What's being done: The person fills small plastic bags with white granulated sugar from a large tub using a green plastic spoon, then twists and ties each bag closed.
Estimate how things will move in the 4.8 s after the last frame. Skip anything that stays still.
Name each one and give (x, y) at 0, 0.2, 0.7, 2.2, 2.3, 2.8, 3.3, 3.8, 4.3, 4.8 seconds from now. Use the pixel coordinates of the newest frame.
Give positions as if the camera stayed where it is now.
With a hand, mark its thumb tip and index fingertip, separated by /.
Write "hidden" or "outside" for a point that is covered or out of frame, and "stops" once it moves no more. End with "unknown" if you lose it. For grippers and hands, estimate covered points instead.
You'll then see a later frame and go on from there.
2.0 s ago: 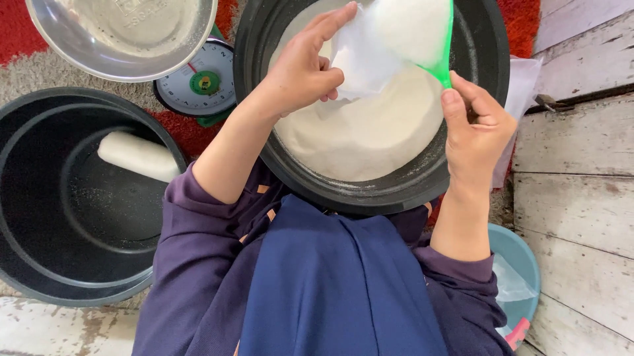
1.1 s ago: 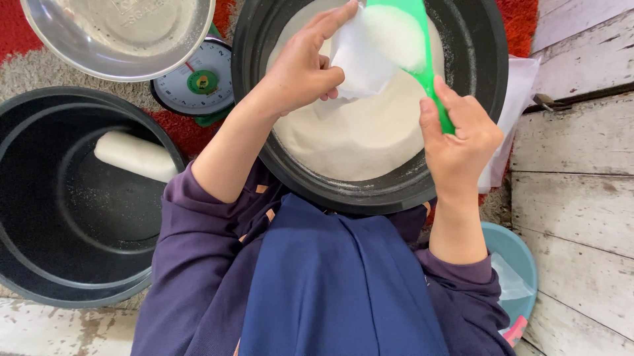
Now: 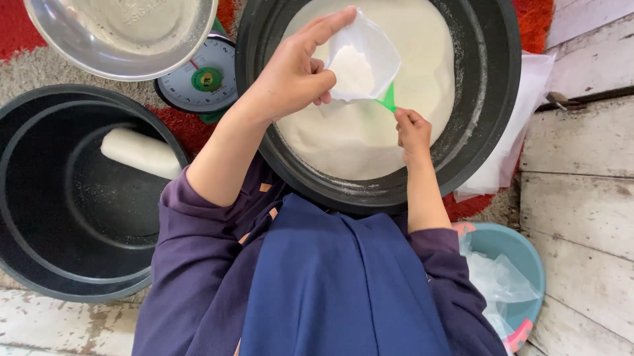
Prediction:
green plastic spoon: (386, 97) (406, 84) (442, 57) (409, 99) (381, 108) (418, 68) (432, 63) (420, 69) (446, 60) (389, 127)
clear plastic bag of sugar: (361, 63) (359, 65) (362, 62) (350, 69) (350, 73) (347, 71) (355, 67) stops
left hand: (322, 84)/(356, 16) (323, 84)/(357, 17) (329, 78)/(361, 11) (316, 79)/(346, 17) (314, 81)/(350, 28) (310, 79)/(346, 23) (320, 71)/(354, 16) (326, 71)/(358, 14) (320, 74)/(354, 22) (321, 76)/(354, 27)
right hand: (399, 113)/(396, 113) (416, 108)/(416, 103) (452, 98)/(460, 81) (415, 120)/(419, 115) (390, 127)/(390, 124) (431, 104)/(430, 95) (440, 105)/(448, 87) (423, 114)/(436, 94) (442, 108)/(458, 91) (387, 98)/(384, 90)

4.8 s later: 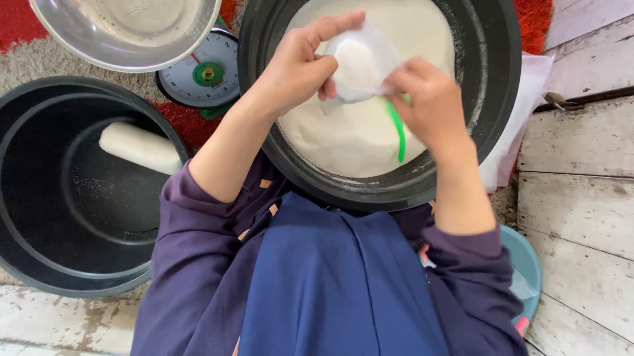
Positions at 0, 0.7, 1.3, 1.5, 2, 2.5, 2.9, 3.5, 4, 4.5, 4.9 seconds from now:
clear plastic bag of sugar: (361, 65) (363, 61) (363, 71) (363, 71) (374, 92) (454, 101) (458, 118) (453, 118) (458, 131) (453, 110) (455, 109)
left hand: (326, 70)/(361, 21) (360, 112)/(347, 8) (341, 67)/(340, 63) (343, 64)/(341, 62) (382, 54)/(394, 28) (360, 63)/(380, 70) (401, 96)/(424, 81) (363, 76)/(382, 89) (336, 69)/(356, 81) (415, 126)/(425, 75) (369, 64)/(381, 62)
right hand: (392, 95)/(389, 86) (390, 88)/(390, 85) (427, 39)/(456, 1) (379, 106)/(418, 27) (387, 59)/(378, 41) (567, 125)/(505, 119) (556, 125)/(496, 130) (591, 141)/(513, 138) (610, 168)/(533, 154) (561, 131)/(484, 121) (592, 141)/(509, 129)

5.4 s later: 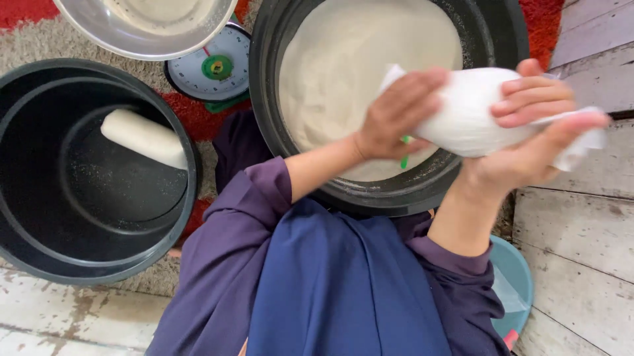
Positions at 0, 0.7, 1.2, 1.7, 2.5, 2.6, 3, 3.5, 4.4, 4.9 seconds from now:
clear plastic bag of sugar: (472, 111) (478, 126) (441, 128) (414, 165) (422, 127) (431, 113) (456, 81) (455, 96) (442, 96) (450, 85)
left hand: (433, 139)/(443, 100) (446, 108)/(475, 72) (431, 138)/(426, 89) (406, 133)/(405, 133) (419, 143)/(409, 103) (423, 138)/(413, 88) (436, 83)/(454, 30) (481, 45)/(477, 42) (475, 39)/(473, 39) (461, 44)/(453, 43)
right hand: (593, 132)/(517, 124) (618, 166)/(532, 148) (499, 13)/(451, 30) (399, 67)/(410, 85) (468, 48)/(444, 44) (499, 56)/(472, 38) (535, 98)/(515, 54) (538, 97)/(507, 58) (504, 68)/(480, 46) (517, 75)/(504, 0)

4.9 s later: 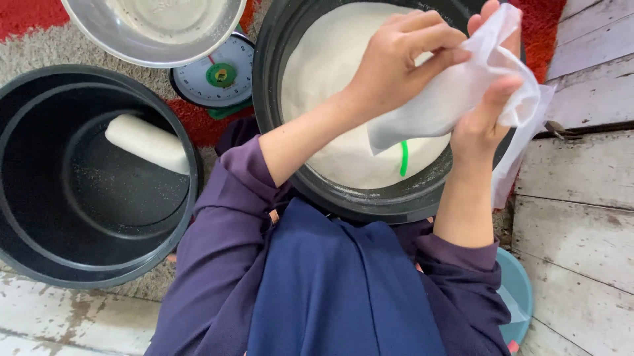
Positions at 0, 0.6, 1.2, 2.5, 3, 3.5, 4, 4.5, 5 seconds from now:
clear plastic bag of sugar: (451, 94) (458, 96) (467, 107) outside outside (201, 19) stops
left hand: (463, 55)/(455, 54) (399, 105)/(412, 73) (422, 106)/(433, 74) outside unknown
right hand: (516, 86)/(504, 15) (576, 82)/(520, 95) (593, 111)/(562, 79) outside outside (315, 43)/(316, 10) (426, 168)/(434, 159) (422, 169)/(434, 166) (424, 169)/(432, 167)

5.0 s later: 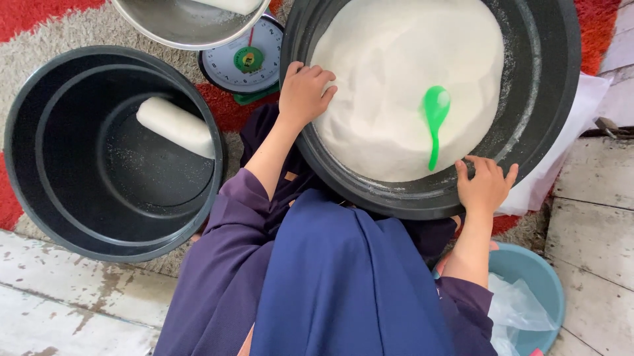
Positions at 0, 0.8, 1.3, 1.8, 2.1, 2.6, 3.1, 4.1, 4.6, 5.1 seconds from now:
clear plastic bag of sugar: (233, 5) (233, 5) outside outside (444, 62) (386, 110) (389, 90) (401, 84) (416, 83) (412, 86)
left hand: (331, 86)/(331, 78) (337, 73)/(334, 63) (328, 81)/(327, 70) (343, 78)/(341, 72) (338, 72)/(344, 63) (370, 146)/(381, 78) (380, 125)/(369, 73) (361, 63)/(385, 35) (387, 80)/(421, 52) (387, 97)/(410, 56)
right hand: (459, 162)/(468, 160) outside outside outside (588, 9)/(510, 70) (396, 77)/(391, 111) (438, 83)/(433, 50) (443, 78)/(441, 76) (447, 103)/(454, 69) (437, 104)/(442, 80)

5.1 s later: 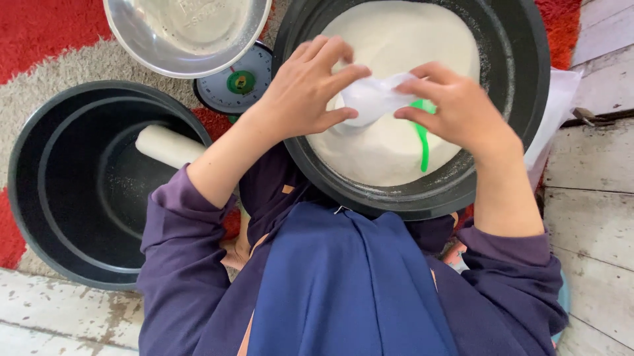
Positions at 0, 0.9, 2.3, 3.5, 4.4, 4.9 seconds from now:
clear plastic bag of sugar: (372, 99) (363, 103) (364, 103) (374, 106) (363, 110) (363, 110)
left hand: (351, 111)/(364, 72) (351, 83)/(336, 84) (359, 84)/(355, 84) (363, 104)/(375, 79) (357, 97)/(350, 94) (363, 94)/(361, 83)
right hand: (400, 113)/(400, 91) (395, 97)/(408, 97) (377, 111)/(384, 62) (396, 85)/(397, 76) (386, 91)/(384, 86) (381, 91)/(384, 110)

